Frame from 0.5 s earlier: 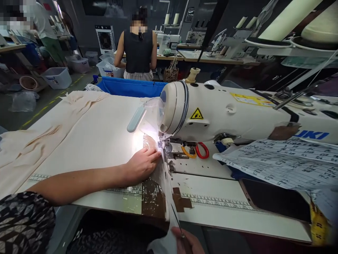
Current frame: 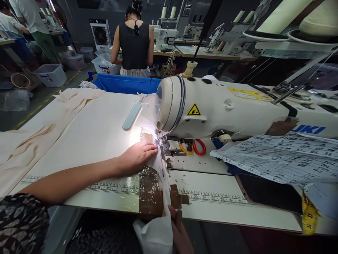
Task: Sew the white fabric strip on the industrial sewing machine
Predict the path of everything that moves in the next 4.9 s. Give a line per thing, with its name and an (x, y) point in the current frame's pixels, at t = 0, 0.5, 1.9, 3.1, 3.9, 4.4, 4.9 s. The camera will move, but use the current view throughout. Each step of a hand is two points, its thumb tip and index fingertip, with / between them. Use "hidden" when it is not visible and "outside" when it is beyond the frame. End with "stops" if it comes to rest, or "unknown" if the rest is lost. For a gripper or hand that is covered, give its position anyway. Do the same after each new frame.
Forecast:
white fabric piece: (164, 201) (159, 203) (154, 185) (144, 180) (152, 166) stops
wooden-handled awl: hidden hidden (171, 175) (152, 176) (166, 168) (164, 164) (164, 164)
left hand: (145, 156)/(158, 152) (154, 155)/(157, 154) (151, 152)/(156, 152) (156, 153)/(155, 152) (155, 145)/(154, 149) stops

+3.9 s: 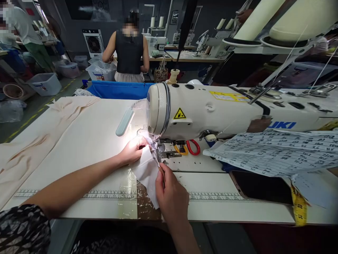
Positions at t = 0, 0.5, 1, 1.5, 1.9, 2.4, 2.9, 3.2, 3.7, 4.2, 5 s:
white fabric piece: (148, 169) (148, 169) (147, 169) (148, 170) (148, 168) (149, 168) (150, 192) (152, 190) (154, 190) (153, 185) (150, 168)
wooden-handled awl: (161, 171) (159, 167) (159, 167) (159, 166) (160, 166) (160, 165) (164, 204) (168, 200) (168, 194) (166, 188) (158, 179)
left hand: (150, 148)/(149, 152) (151, 149)/(149, 152) (150, 148)/(148, 150) (151, 149)/(150, 151) (149, 149)/(149, 150) (150, 149)/(149, 152) (148, 157)/(152, 157) (148, 163)/(155, 157) (148, 167)/(154, 156) (149, 174)/(155, 160) (148, 168)/(154, 158)
right hand: (164, 172)/(160, 164) (163, 170)/(159, 163) (163, 171)/(159, 163) (163, 170)/(159, 162) (163, 170)/(159, 162) (163, 169)/(159, 161) (165, 209)/(161, 199) (169, 207)/(166, 197) (173, 200)/(167, 190) (170, 193)/(164, 185) (163, 183)/(157, 174)

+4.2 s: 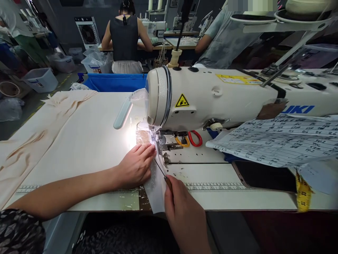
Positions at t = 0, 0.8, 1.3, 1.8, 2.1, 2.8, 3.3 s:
white fabric piece: (155, 178) (151, 161) (151, 157) (149, 143) (146, 138) (143, 137) (143, 133)
wooden-handled awl: (167, 181) (159, 172) (160, 172) (183, 182) (184, 183) (183, 182) (159, 179)
left hand: (151, 166)/(156, 153) (150, 161)/(155, 150) (148, 155)/(151, 152) (151, 163)/(155, 154) (152, 164)/(155, 156) (153, 164)/(153, 157) (151, 158)/(147, 158)
right hand: (172, 185)/(166, 177) (164, 176)/(158, 167) (161, 172)/(157, 165) (176, 180)/(174, 174) (177, 179)/(174, 174) (176, 179)/(178, 170) (155, 175)/(151, 169)

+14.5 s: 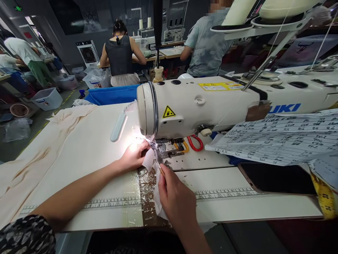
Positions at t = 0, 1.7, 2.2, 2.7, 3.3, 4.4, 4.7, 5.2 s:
white fabric piece: (155, 176) (168, 199) (169, 202) (163, 212) (159, 202) (153, 192) (153, 189) (146, 186)
wooden-handled awl: (161, 171) hidden hidden hidden (175, 194) (167, 177) (167, 177) (151, 184)
left hand: (151, 155)/(150, 154) (149, 168)/(152, 166) (143, 164)/(155, 157) (150, 161)/(155, 158) (146, 157)/(153, 157) (148, 158)/(152, 158) (148, 157)/(151, 157) (151, 160)/(151, 161)

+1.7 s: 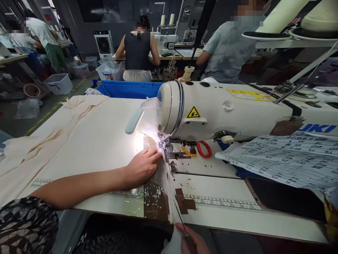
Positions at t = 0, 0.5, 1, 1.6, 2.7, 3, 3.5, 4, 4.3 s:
white fabric piece: (170, 198) (171, 200) (165, 208) (161, 198) (157, 188) (157, 186) (151, 181) (156, 175) (156, 171)
wooden-handled awl: hidden hidden hidden (179, 194) (173, 176) (173, 176) (160, 180) (171, 177) (169, 171)
left hand: (155, 165)/(158, 163) (150, 160)/(162, 155) (157, 158)/(161, 157) (154, 154)/(159, 155) (156, 155)/(159, 156) (155, 155)/(158, 155) (158, 158)/(156, 159) unknown

